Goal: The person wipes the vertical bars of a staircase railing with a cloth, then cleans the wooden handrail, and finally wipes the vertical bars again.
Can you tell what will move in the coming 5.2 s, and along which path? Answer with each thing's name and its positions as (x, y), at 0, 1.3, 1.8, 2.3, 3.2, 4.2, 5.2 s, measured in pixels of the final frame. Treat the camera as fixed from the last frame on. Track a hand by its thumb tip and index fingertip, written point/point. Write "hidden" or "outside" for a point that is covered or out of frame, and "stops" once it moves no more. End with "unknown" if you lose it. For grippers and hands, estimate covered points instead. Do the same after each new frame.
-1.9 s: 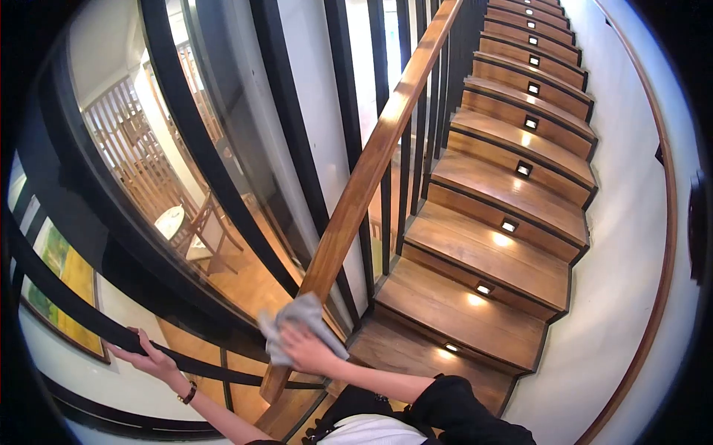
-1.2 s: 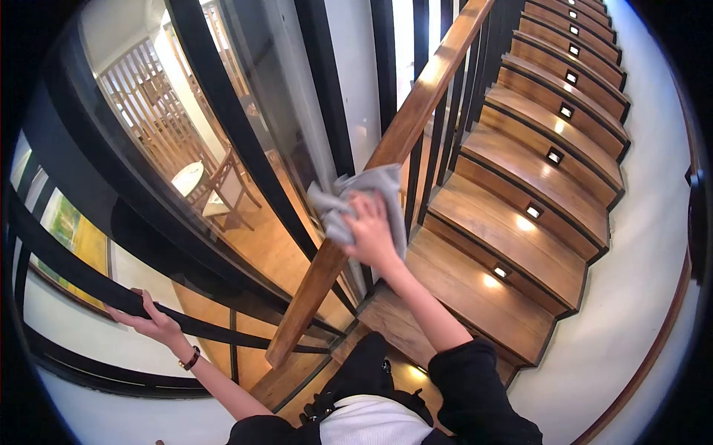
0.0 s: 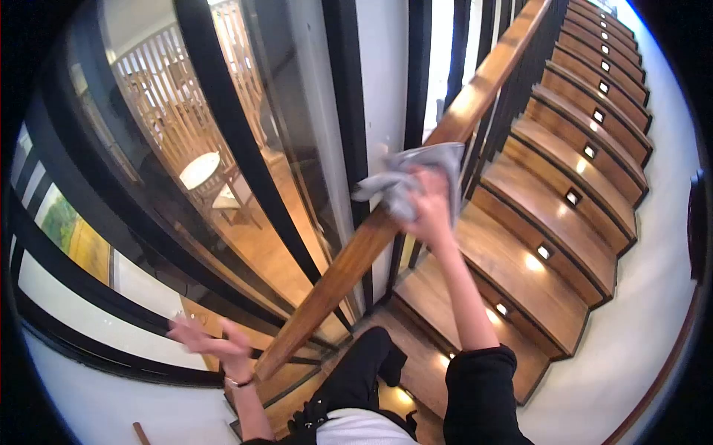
grey cleaning cloth: (417, 180) (350, 111) outside (338, 18) hidden (354, 104) (244, 168)
left hand: (217, 319)/(185, 321) (331, 324)/(309, 305) (333, 324)/(312, 306) (339, 326)/(319, 308) (339, 329)/(313, 308) (337, 326)/(314, 309) (333, 326)/(312, 309)
right hand: (401, 214)/(401, 188) (339, 146)/(328, 96) unknown

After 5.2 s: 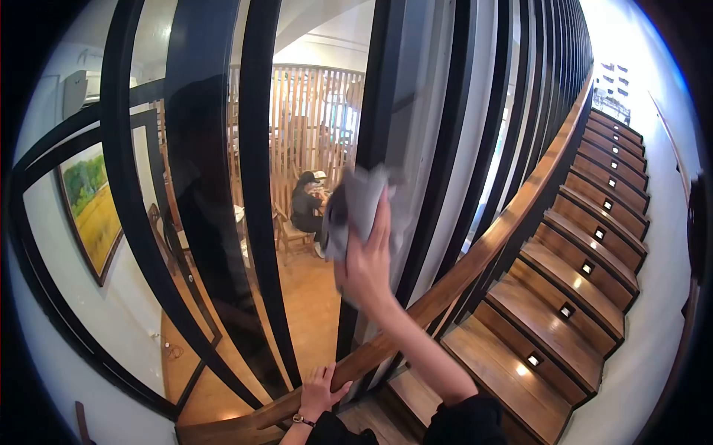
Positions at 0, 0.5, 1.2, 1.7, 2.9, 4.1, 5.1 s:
grey cleaning cloth: (361, 217) (364, 204) (350, 319) (497, 288) (430, 300) (369, 365) (391, 329)
left hand: (350, 383)/(333, 363) (349, 381)/(333, 362) (346, 381)/(328, 367) (349, 382)/(329, 366) (322, 373)/(321, 363) (311, 369)/(317, 361) (310, 369)/(315, 360)
right hand: (349, 249)/(353, 213) (340, 236)/(351, 191) (342, 340)/(346, 312) (479, 294)/(503, 280) (402, 320)/(416, 303) (341, 377)/(355, 360) (359, 352)/(368, 335)

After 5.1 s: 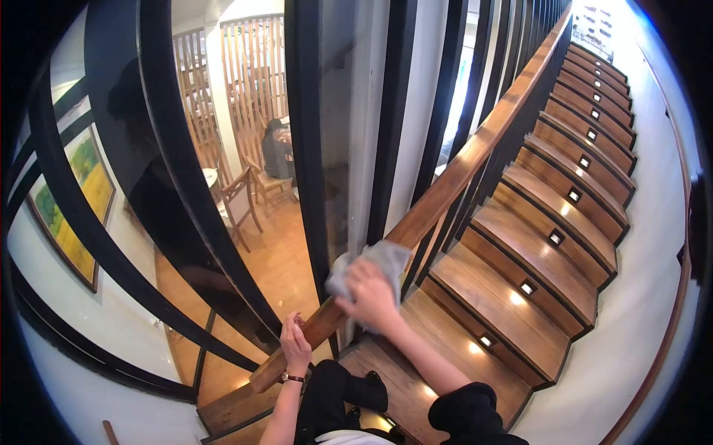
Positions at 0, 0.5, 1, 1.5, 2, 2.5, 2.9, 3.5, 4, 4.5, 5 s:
grey cleaning cloth: (370, 270) (329, 312) (429, 202) (423, 214) (423, 209) (425, 208) (480, 138) (470, 146) (436, 193) (332, 311) (441, 190)
right hand: (339, 300)/(346, 280) (304, 334)/(309, 313) (407, 212)/(414, 199) (389, 222)/(405, 212) (390, 217)/(409, 212) (398, 218)/(408, 205) (466, 137)/(472, 128) (447, 146)/(455, 144) (413, 203)/(425, 188) (304, 339)/(309, 320) (427, 206)/(439, 184)

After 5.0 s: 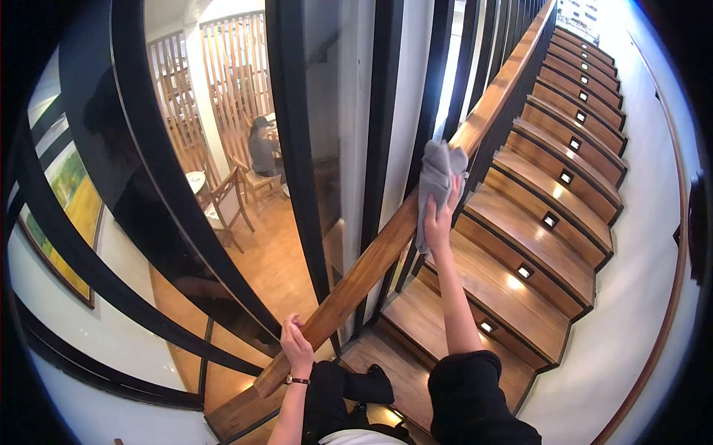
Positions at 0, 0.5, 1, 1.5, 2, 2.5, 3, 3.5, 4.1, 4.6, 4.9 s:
grey cleaning cloth: (440, 184) (344, 324) (391, 267) (358, 322) (342, 334) (442, 197) (410, 208) (496, 90) (520, 59) (517, 59) (513, 64)
left hand: (292, 325)/(298, 318) (292, 325)/(298, 317) (293, 323)/(299, 317) (292, 323)/(299, 317) (291, 322)/(298, 316) (291, 316)/(298, 311) (303, 306)/(305, 308) (312, 296)/(313, 304) (318, 302)/(307, 303) unknown
right hand: (426, 201)/(437, 178) (323, 331)/(348, 311) (395, 262)/(388, 254) (370, 299)/(355, 297) (330, 336)/(330, 328) (415, 232)/(421, 211) (393, 248)/(394, 227) (482, 95)/(488, 84) (503, 59)/(512, 54) (502, 59)/(511, 53) (495, 70)/(504, 61)

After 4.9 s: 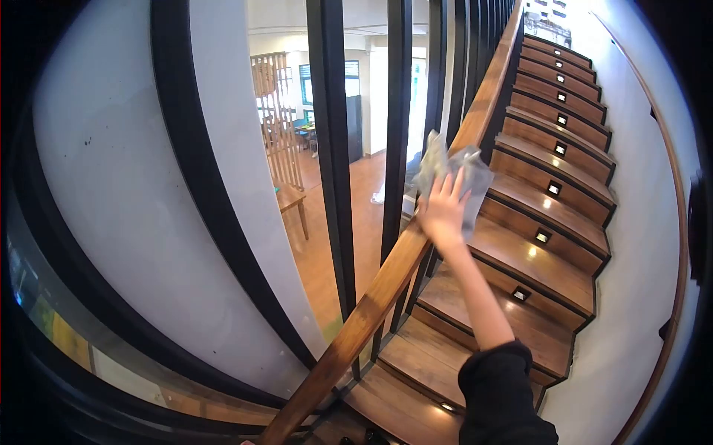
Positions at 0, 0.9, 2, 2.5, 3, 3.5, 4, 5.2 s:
grey cleaning cloth: (451, 181) (368, 323) (391, 284) (387, 283) (341, 349) (359, 321) (395, 262) (451, 187)
right hand: (420, 200)/(437, 177) (346, 345)/(349, 326) (360, 317)/(369, 295) (365, 318)/(370, 294) (318, 375)/(318, 352) (324, 348)/(331, 329) (374, 286)/(380, 262) (445, 203)/(455, 186)

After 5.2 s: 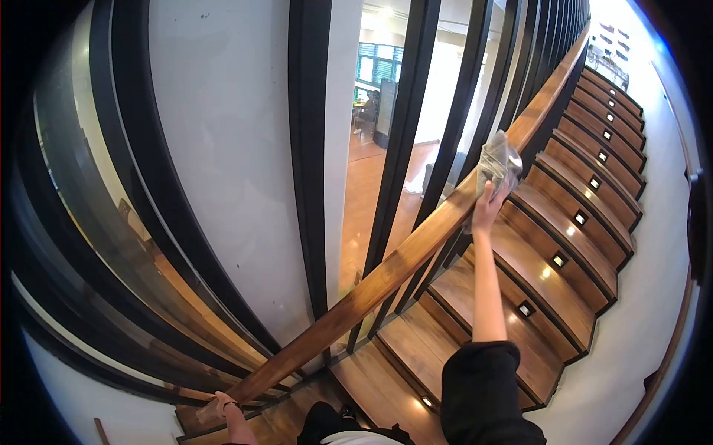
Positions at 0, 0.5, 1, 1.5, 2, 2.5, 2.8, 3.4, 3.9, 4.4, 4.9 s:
grey cleaning cloth: (496, 171) (395, 261) (424, 13) (388, 194) outside outside (415, 41) (420, 16) outside (299, 16) (317, 258)
right hand: (488, 183)/(499, 172) (382, 279)/(392, 260) (395, 23)/(410, 5) (374, 218)/(382, 195) (404, 1)/outside unknown

